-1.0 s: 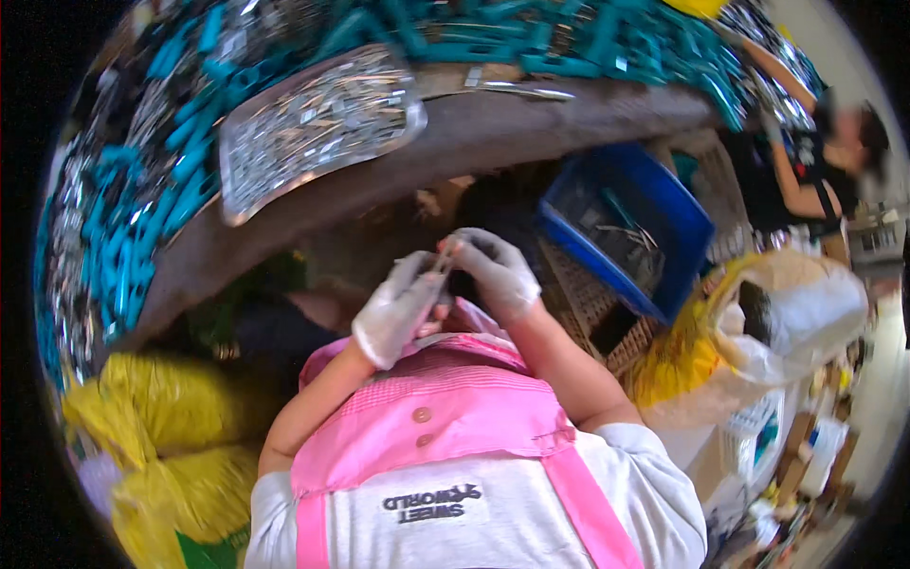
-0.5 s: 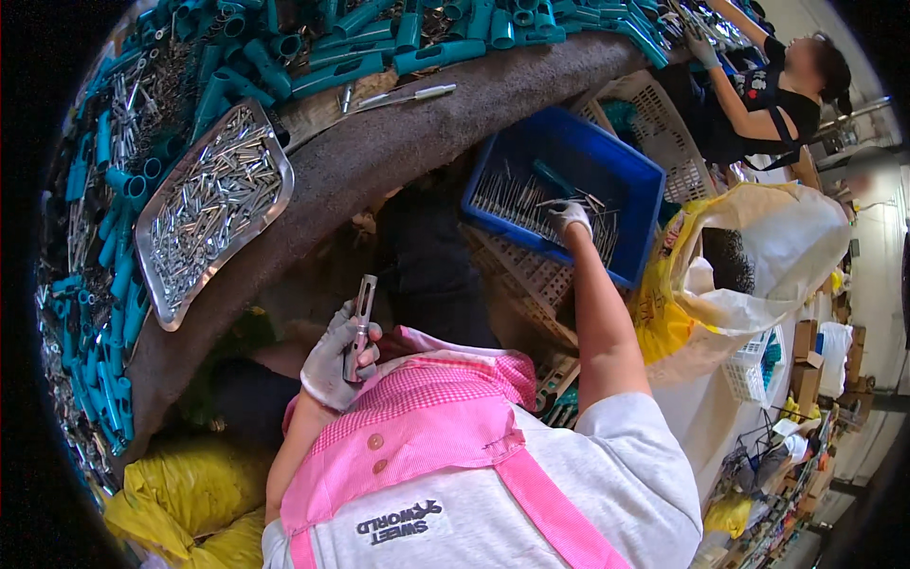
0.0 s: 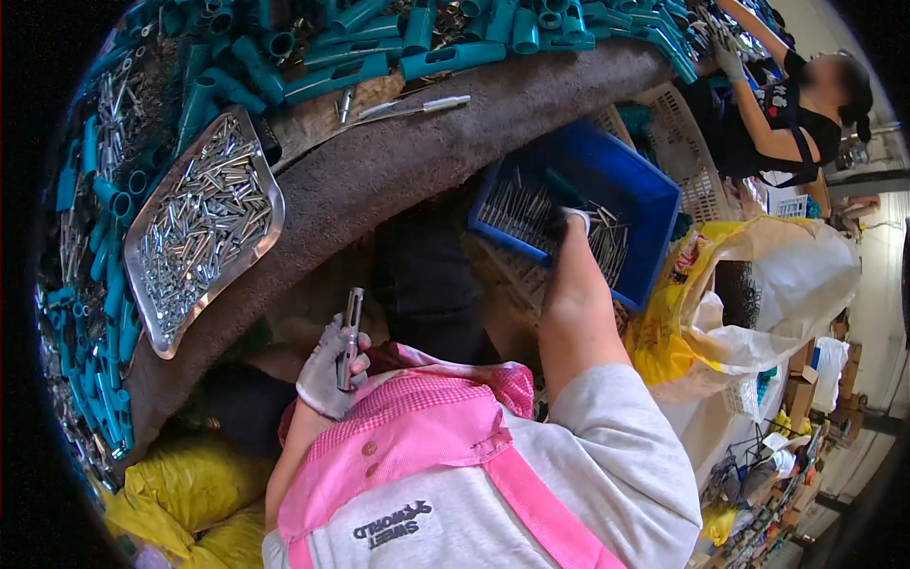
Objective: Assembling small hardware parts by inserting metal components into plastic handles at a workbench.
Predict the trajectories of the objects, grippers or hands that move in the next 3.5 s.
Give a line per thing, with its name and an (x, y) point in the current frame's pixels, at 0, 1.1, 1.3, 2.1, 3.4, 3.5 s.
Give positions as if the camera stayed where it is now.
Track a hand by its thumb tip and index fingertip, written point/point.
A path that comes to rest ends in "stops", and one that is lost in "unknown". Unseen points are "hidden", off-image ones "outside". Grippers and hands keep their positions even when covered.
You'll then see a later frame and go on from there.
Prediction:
slotted metal tube: (350, 337) (304, 384) (295, 394) (332, 408) stops
thin flat-tipped metal rod: hidden (396, 242) (379, 291) (373, 351) stops
left hand: (341, 329)/(347, 314) (292, 387)/(300, 354) (279, 391)/(291, 361) (326, 405)/(346, 382) stops
right hand: (555, 219)/(559, 223) (431, 280)/(419, 274) (420, 301)/(414, 288) (385, 356)/(375, 343) (389, 354)/(387, 344) (388, 353)/(386, 344)

